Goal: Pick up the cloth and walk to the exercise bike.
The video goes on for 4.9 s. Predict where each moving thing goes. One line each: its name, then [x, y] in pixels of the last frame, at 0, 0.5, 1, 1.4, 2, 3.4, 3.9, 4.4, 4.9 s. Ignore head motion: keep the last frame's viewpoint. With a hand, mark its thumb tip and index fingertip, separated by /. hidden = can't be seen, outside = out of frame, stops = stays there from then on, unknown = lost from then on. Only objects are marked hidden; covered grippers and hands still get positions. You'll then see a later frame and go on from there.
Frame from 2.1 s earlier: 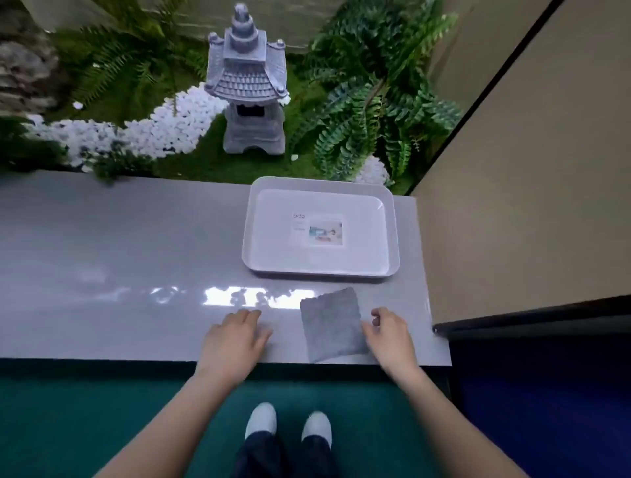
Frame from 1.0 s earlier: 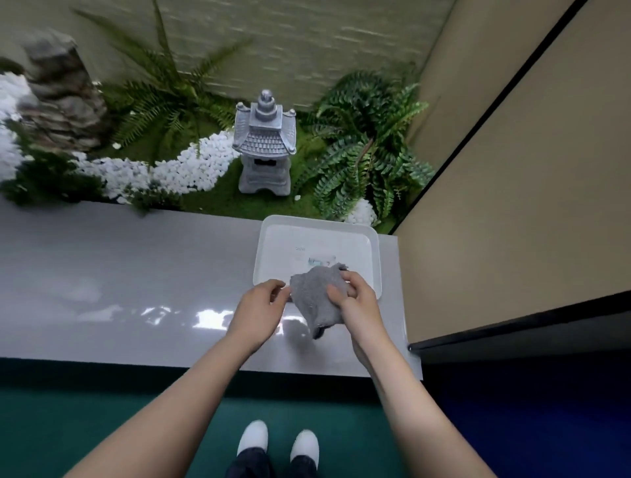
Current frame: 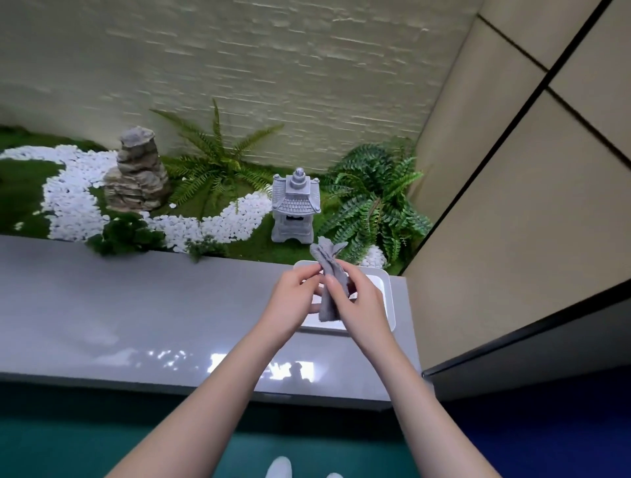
gray cloth: [330, 278] [326, 348] outside outside hidden hidden hidden hidden hidden
left hand: [318, 278]/[342, 273] [301, 317]/[305, 324] outside outside unknown
right hand: [326, 277]/[327, 260] [326, 340]/[313, 335] outside outside unknown

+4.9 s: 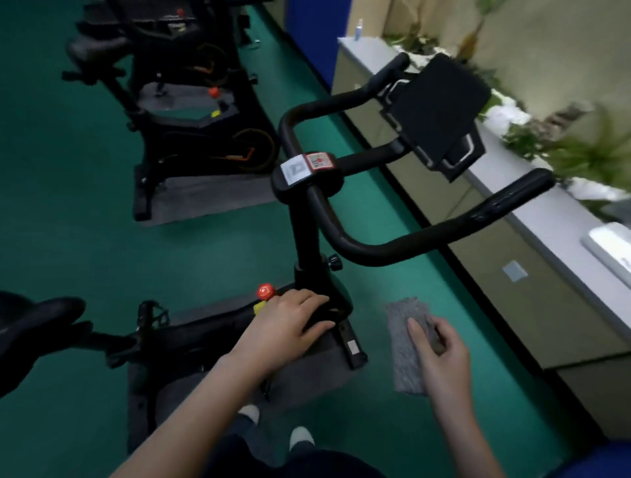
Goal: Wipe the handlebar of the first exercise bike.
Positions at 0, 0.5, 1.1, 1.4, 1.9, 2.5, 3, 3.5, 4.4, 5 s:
gray cloth: [408, 345] [424, 332] [349, 177] [329, 187] [332, 194] [319, 207] [299, 201] [346, 226] [350, 226] [382, 236]
left hand: [334, 318]/[330, 291] [380, 266]/[393, 246] [305, 193]/[309, 161] [295, 190]/[303, 161] [294, 189]/[302, 160] stops
right hand: [408, 321]/[412, 319] [437, 313]/[448, 310] [345, 165]/[348, 155] [322, 187]/[319, 178] [335, 192]/[328, 186] [319, 219]/[319, 205] [298, 206]/[305, 196] [339, 227]/[351, 216] [342, 208]/[345, 214] [391, 228]/[397, 220]

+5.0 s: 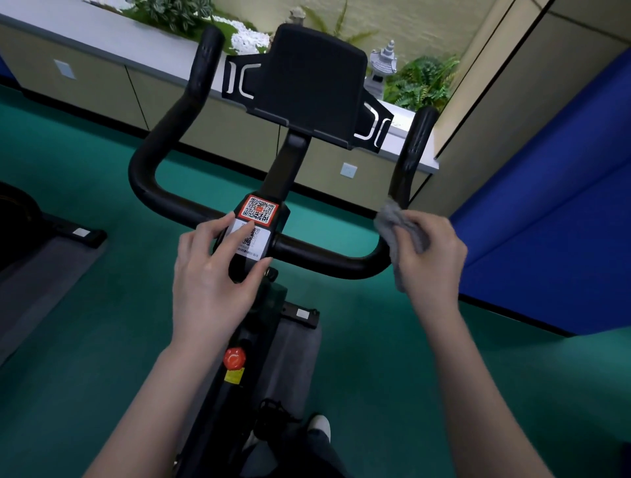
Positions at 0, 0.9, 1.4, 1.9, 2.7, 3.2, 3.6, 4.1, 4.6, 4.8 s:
gray cloth: [397, 239] [276, 291] [384, 299] [397, 265] [397, 211] [418, 232] [416, 208] [419, 185] [380, 195] [376, 188]
left hand: [264, 261]/[249, 227] [265, 259]/[248, 225] [264, 259]/[248, 227] [330, 257]/[319, 227] [372, 264]/[357, 256] [403, 232]/[389, 209] [403, 228]/[390, 209] [404, 218]/[391, 198] [404, 225]/[388, 211] [403, 225]/[386, 213]
right hand: [400, 227]/[398, 216] [280, 270]/[280, 263] [393, 281]/[399, 275] [391, 265]/[393, 247] [397, 214]/[385, 203] [413, 231]/[411, 213] [417, 204]/[419, 193] [421, 179]/[424, 170] [379, 196]/[368, 199] [380, 183]/[366, 185]

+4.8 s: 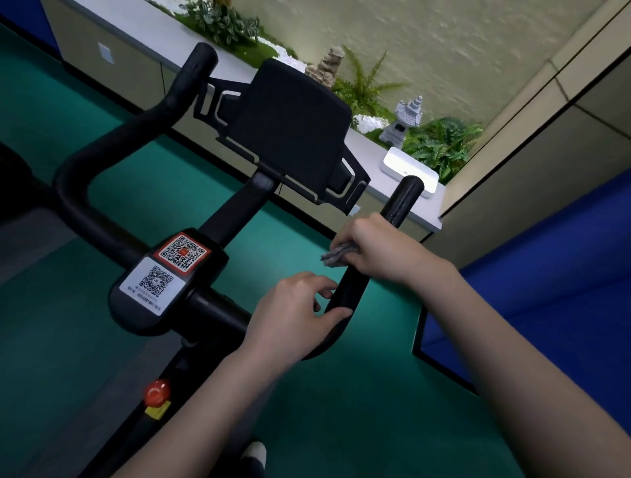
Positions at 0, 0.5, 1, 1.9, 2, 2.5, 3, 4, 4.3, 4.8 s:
gray cloth: [338, 253] [376, 202] [416, 213] [405, 253] [392, 261] [392, 255] [402, 236] [382, 202] [365, 223] [441, 185]
left hand: [352, 307]/[339, 286] [359, 302]/[347, 268] [371, 286]/[361, 249] [377, 269]/[371, 229] [376, 269]/[373, 229] [377, 269]/[374, 229] [377, 269]/[374, 230] [378, 269]/[372, 232] [375, 275]/[365, 243] [371, 278]/[365, 248]
right hand: [343, 249]/[329, 247] [386, 207]/[368, 197] [418, 215]/[414, 200] [410, 242]/[419, 233] [397, 249]/[405, 242] [393, 237]/[397, 233] [402, 210]/[399, 203] [384, 197]/[372, 197] [368, 218]/[356, 219] [447, 171]/[446, 159]

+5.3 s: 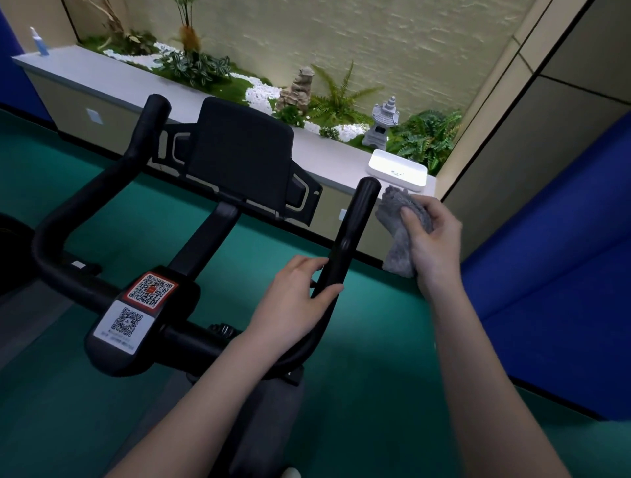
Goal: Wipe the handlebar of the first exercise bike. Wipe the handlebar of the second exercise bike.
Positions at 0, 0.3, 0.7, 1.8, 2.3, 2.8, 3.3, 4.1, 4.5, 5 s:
gray cloth: [400, 229] [412, 318] [430, 451] outside [591, 384] [564, 285] [503, 218] [418, 142] [363, 114] [300, 101]
left hand: [342, 283]/[331, 256] [330, 307]/[323, 270] [354, 386]/[357, 344] outside/[455, 462] [466, 348]/[448, 327] [476, 278]/[457, 267] [434, 230]/[416, 225] [363, 161]/[349, 161] [331, 137]/[316, 139] [273, 133]/[259, 137]
right hand: [403, 210]/[401, 202] [417, 294]/[417, 286] [440, 423]/[438, 410] outside [591, 363]/[588, 357] [561, 272]/[558, 268] [498, 209]/[497, 204] [412, 135]/[412, 131] [357, 109]/[355, 107] [293, 98]/[291, 93]

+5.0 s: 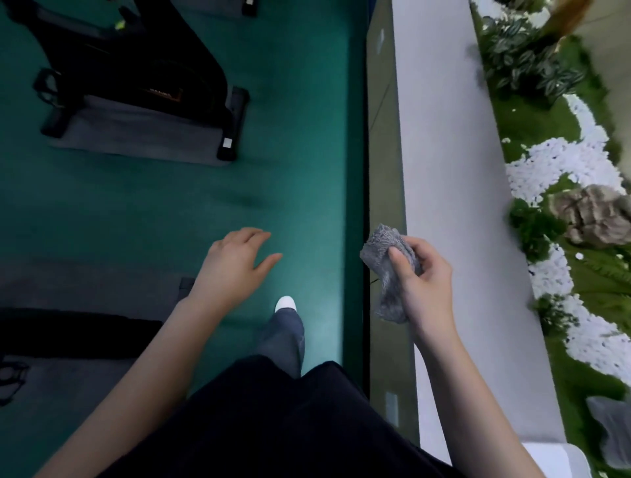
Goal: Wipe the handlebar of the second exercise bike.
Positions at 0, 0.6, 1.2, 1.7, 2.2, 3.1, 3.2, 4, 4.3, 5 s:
gray cloth: [388, 271] [328, 96] outside outside outside outside outside outside outside outside
left hand: [276, 254]/[266, 232] [222, 122]/[207, 117] [160, 45]/[141, 51] [17, 20]/outside outside outside outside outside outside outside
right hand: [390, 250]/[387, 241] [324, 81]/[320, 69] outside outside outside outside outside outside outside outside

